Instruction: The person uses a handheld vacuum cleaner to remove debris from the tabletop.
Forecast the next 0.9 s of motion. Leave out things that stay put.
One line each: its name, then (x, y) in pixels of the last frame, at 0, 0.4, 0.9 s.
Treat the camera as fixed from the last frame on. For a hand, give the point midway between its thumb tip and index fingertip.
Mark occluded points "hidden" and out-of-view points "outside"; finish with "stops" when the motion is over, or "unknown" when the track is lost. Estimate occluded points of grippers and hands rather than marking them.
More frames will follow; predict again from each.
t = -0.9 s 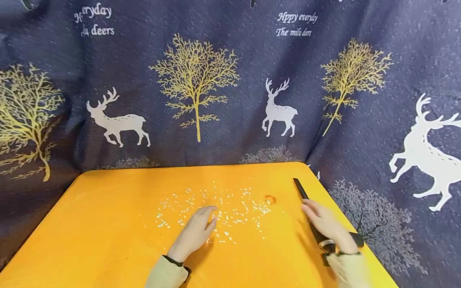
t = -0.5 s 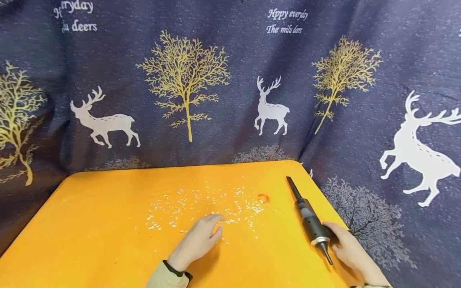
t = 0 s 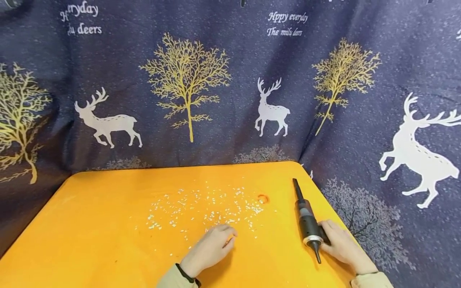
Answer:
black handheld vacuum cleaner: (308, 223) (298, 222) (300, 231)
left hand: (236, 240) (258, 232) (269, 218)
right hand: (317, 235) (309, 237) (303, 248)

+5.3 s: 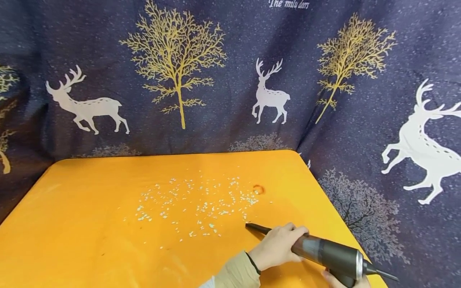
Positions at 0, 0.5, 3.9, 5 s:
black handheld vacuum cleaner: (324, 252) (316, 242) (328, 248) (313, 231)
left hand: (308, 249) (301, 242) (312, 245) (302, 229)
right hand: (325, 268) (317, 262) unknown

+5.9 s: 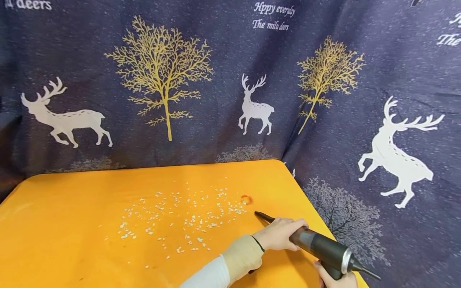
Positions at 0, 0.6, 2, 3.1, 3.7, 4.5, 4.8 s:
black handheld vacuum cleaner: (316, 244) (313, 235) (299, 217) (294, 213) (310, 225) (296, 216) (292, 213)
left hand: (305, 242) (302, 234) (290, 217) (285, 214) (297, 227) (286, 218) (282, 214)
right hand: (315, 268) (315, 254) (304, 232) (298, 228) (312, 243) (300, 233) (296, 229)

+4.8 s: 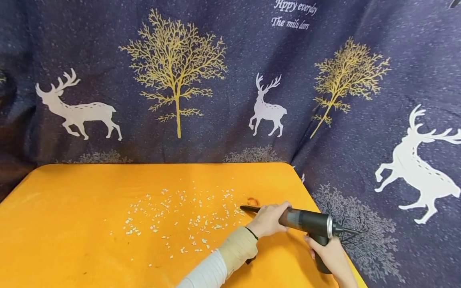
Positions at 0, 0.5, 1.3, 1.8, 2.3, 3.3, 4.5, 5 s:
black handheld vacuum cleaner: (302, 220) (296, 212) (287, 206) (281, 199) (278, 194) (294, 207) (294, 219) (292, 217)
left hand: (291, 221) (286, 214) (277, 207) (272, 201) (270, 194) (282, 205) (282, 218) (281, 216)
right hand: (305, 237) (299, 229) (289, 221) (284, 215) (280, 209) (295, 222) (295, 235) (294, 234)

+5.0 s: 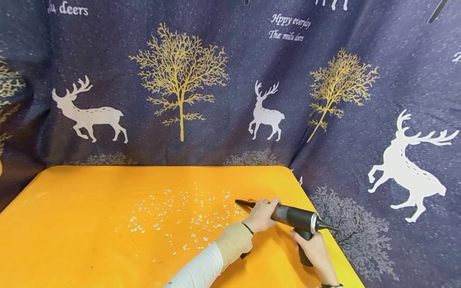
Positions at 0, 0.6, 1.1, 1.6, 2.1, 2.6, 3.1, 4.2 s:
black handheld vacuum cleaner: (290, 216) (293, 220) (295, 225) (291, 220) (287, 218) (294, 226) (303, 237) (305, 242)
left hand: (279, 215) (280, 219) (281, 224) (278, 220) (277, 217) (281, 226) (289, 237) (290, 241)
right hand: (291, 232) (294, 235) (296, 241) (292, 236) (290, 233) (297, 242) (306, 256) (308, 261)

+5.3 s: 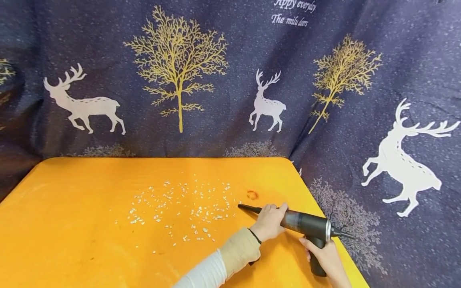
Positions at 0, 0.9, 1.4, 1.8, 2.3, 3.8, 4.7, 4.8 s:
black handheld vacuum cleaner: (301, 223) (293, 213) (291, 213) (288, 210) (282, 204) (276, 195) stops
left hand: (287, 222) (280, 213) (278, 214) (275, 210) (270, 204) (264, 195) stops
right hand: (302, 238) (294, 228) (291, 229) (289, 225) (284, 219) (278, 210) stops

